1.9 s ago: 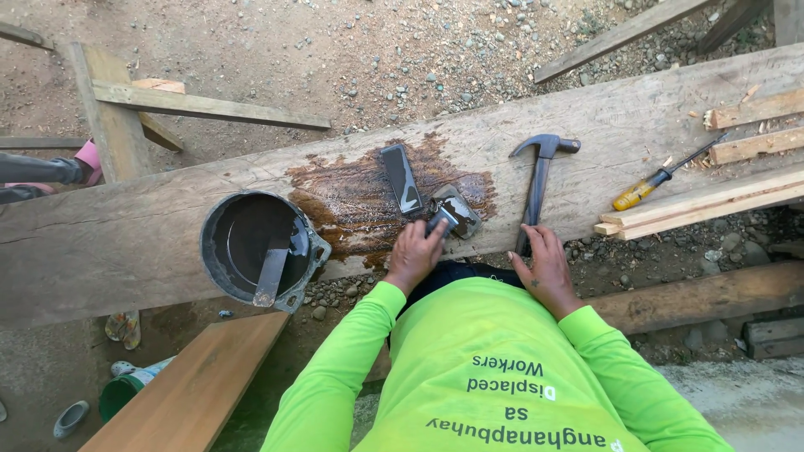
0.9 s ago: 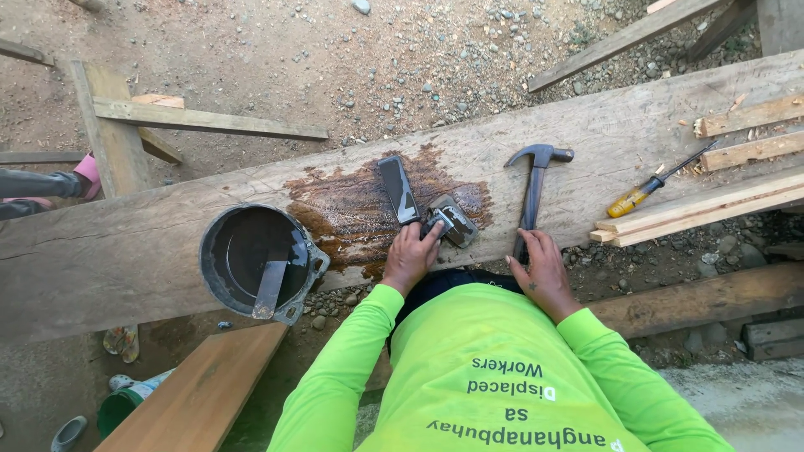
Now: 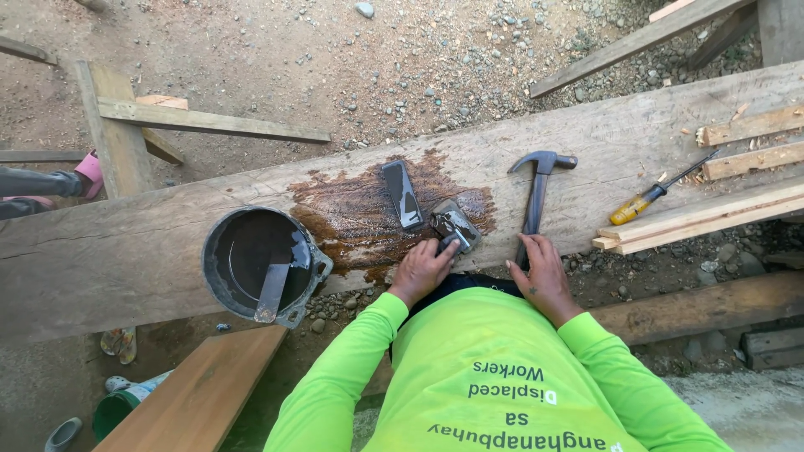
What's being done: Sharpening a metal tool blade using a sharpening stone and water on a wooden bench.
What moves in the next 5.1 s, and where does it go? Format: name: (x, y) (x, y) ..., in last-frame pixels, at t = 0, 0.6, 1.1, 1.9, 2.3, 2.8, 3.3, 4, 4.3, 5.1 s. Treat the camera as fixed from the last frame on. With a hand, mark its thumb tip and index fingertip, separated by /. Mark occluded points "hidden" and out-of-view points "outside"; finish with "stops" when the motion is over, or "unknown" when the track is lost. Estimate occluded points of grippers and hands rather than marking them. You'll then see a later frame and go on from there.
flat metal plane blade: (452, 244) (438, 234) (444, 240) (414, 230) (432, 265) (458, 274) (460, 291) (466, 317) (468, 323) (461, 321)
left hand: (448, 256)/(454, 235) (442, 255)/(451, 235) (449, 260)/(457, 239) (415, 245)/(399, 208) (398, 294)/(452, 241) (438, 312)/(470, 246) (446, 335)/(465, 260) (462, 360)/(459, 284) (462, 368)/(458, 292) (460, 367)/(454, 297)
right hand: (509, 264)/(522, 233) (509, 263)/(521, 232) (501, 268)/(512, 234) (453, 256)/(463, 215) (471, 202)/(468, 178) (496, 249)/(423, 247) (494, 276)/(425, 281) (514, 360)/(427, 310) (510, 366)/(432, 320) (517, 352)/(426, 321)

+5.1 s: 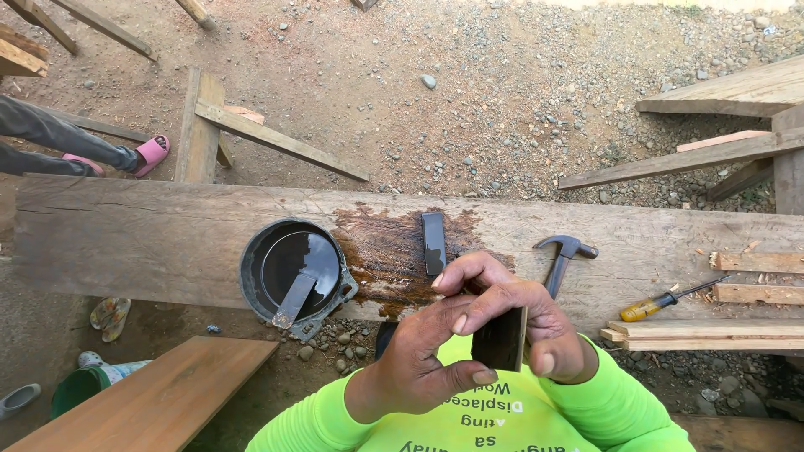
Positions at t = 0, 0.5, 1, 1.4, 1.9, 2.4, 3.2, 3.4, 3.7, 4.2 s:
flat metal plane blade: (500, 339) (477, 287) (442, 275) (455, 280) (449, 271) (409, 248) (411, 248) (412, 260) (411, 238) (412, 249)
left hand: (491, 380)/(493, 320) (476, 321)/(475, 272) (444, 292)/(445, 271) (452, 296)/(460, 278) (447, 287)/(455, 269) (404, 256)/(414, 240) (394, 256)/(419, 245) (393, 267)/(420, 258) (393, 248)/(420, 238) (394, 258)/(421, 248)
right hand: (554, 367)/(467, 334) (523, 288)/(466, 248) (479, 311)/(494, 280) (468, 303)/(488, 271) (466, 300)/(484, 274) (466, 298)/(485, 277) stops

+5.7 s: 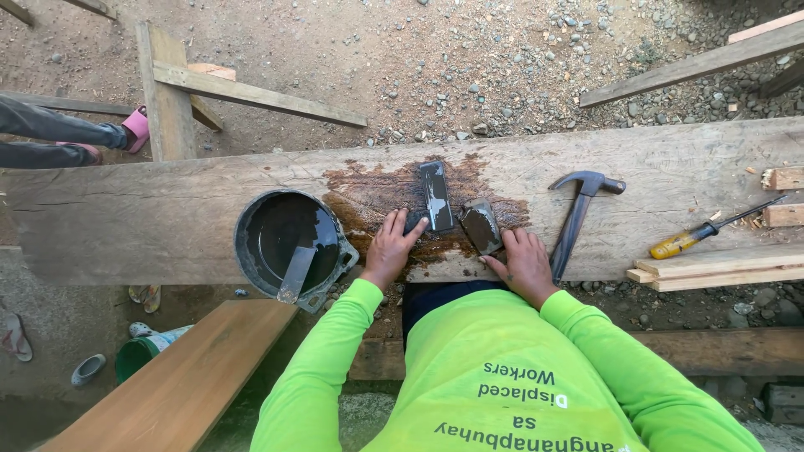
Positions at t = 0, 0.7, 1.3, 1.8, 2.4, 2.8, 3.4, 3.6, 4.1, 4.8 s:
flat metal plane blade: (417, 222) (417, 215) (418, 206) (424, 215) (418, 193) (426, 204) (464, 305) (467, 321) (468, 338) (468, 333)
left hand: (400, 233)/(427, 219) (400, 226)/(427, 211) (402, 220)/(429, 205) (406, 225)/(434, 212) (404, 207)/(430, 192) (421, 215)/(426, 186) (435, 326)/(466, 281) (442, 345)/(468, 294) (462, 366)/(470, 316) (463, 368)/(467, 320)
right hand: (483, 258)/(504, 237) (485, 260)/(504, 238) (485, 260)/(504, 240) (485, 260)/(504, 237) (486, 261)/(505, 242) (486, 255)/(507, 216) (490, 308)/(454, 266) (485, 314)/(452, 282) (483, 330)/(440, 309) (485, 361)/(435, 311)

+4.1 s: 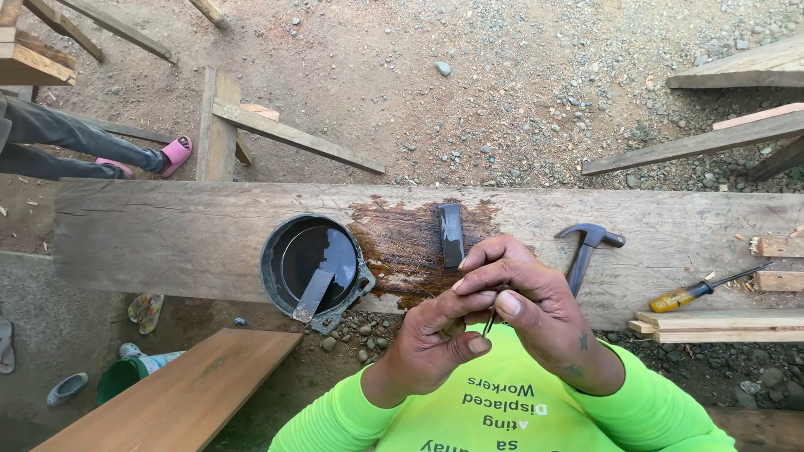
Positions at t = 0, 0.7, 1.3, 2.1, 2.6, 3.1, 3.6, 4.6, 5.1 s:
flat metal plane blade: (490, 318) (492, 311) (428, 244) (415, 269) (440, 256) (442, 258) (442, 258) (442, 258) (451, 265)
left hand: (482, 347)/(492, 302) (483, 347)/(490, 301) (432, 266)/(427, 230) (422, 277)/(412, 263) (441, 272)/(437, 252) (445, 273)/(444, 254) (446, 273)/(446, 255) (445, 274)/(446, 257) (451, 279)/(454, 259)
right hand: (507, 301)/(466, 293) (509, 322)/(463, 294) (467, 240)/(471, 214) (447, 266)/(471, 249) (466, 276)/(479, 248) stops

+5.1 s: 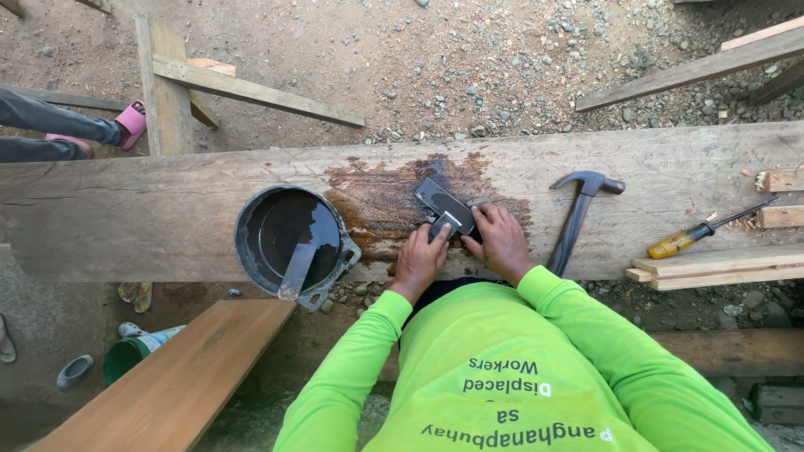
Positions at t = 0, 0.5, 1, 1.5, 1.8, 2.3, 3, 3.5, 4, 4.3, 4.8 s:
flat metal plane blade: (443, 227) (441, 224) (443, 223) (428, 208) (447, 229) (440, 221) (442, 223) (435, 216) (424, 207) (435, 217) (429, 211)
left hand: (444, 242)/(446, 221) (442, 237)/(445, 217) (443, 237)/(447, 217) (432, 225)/(434, 205) (447, 242)/(450, 223) (441, 236)/(444, 217) (441, 237)/(443, 218) (437, 231)/(439, 214) (430, 226)/(431, 208) (437, 233)/(440, 215) (432, 229)/(433, 211)

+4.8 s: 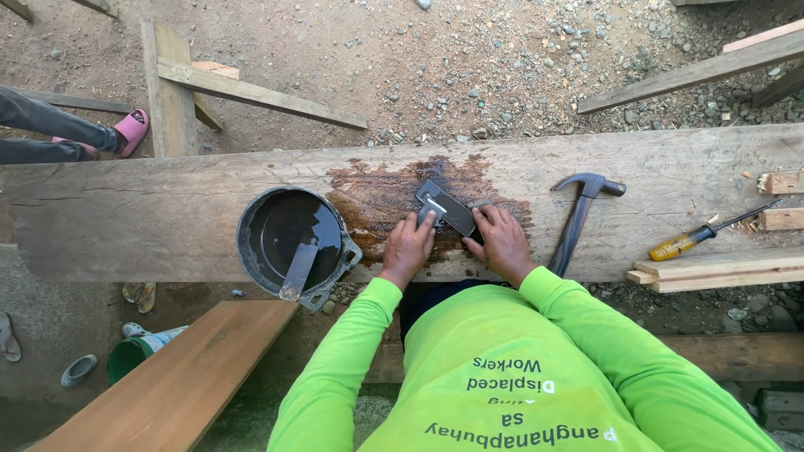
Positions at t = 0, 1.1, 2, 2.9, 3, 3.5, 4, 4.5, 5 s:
flat metal plane blade: (430, 213) (427, 213) (411, 201) (443, 304) (455, 310) (491, 347) (498, 394) (499, 394) (488, 371)
long dark rectangular sharpening stone: (446, 207) (446, 209) (446, 212) (422, 229) (422, 241) stops
left hand: (434, 232)/(434, 213) (431, 231)/(431, 214) (416, 214)/(408, 194) (410, 325)/(447, 277) (418, 336)/(456, 286) (460, 386)/(482, 333) (479, 429)/(491, 378) (482, 422)/(490, 378) (449, 403)/(478, 348)
right hand: (466, 240)/(477, 208) (466, 239)/(478, 208) (467, 243)/(477, 211) (450, 248)/(450, 219) (451, 241)/(450, 223) (571, 369)/(461, 316) (537, 433)/(463, 379) (542, 423)/(467, 380) (502, 394)/(479, 377)

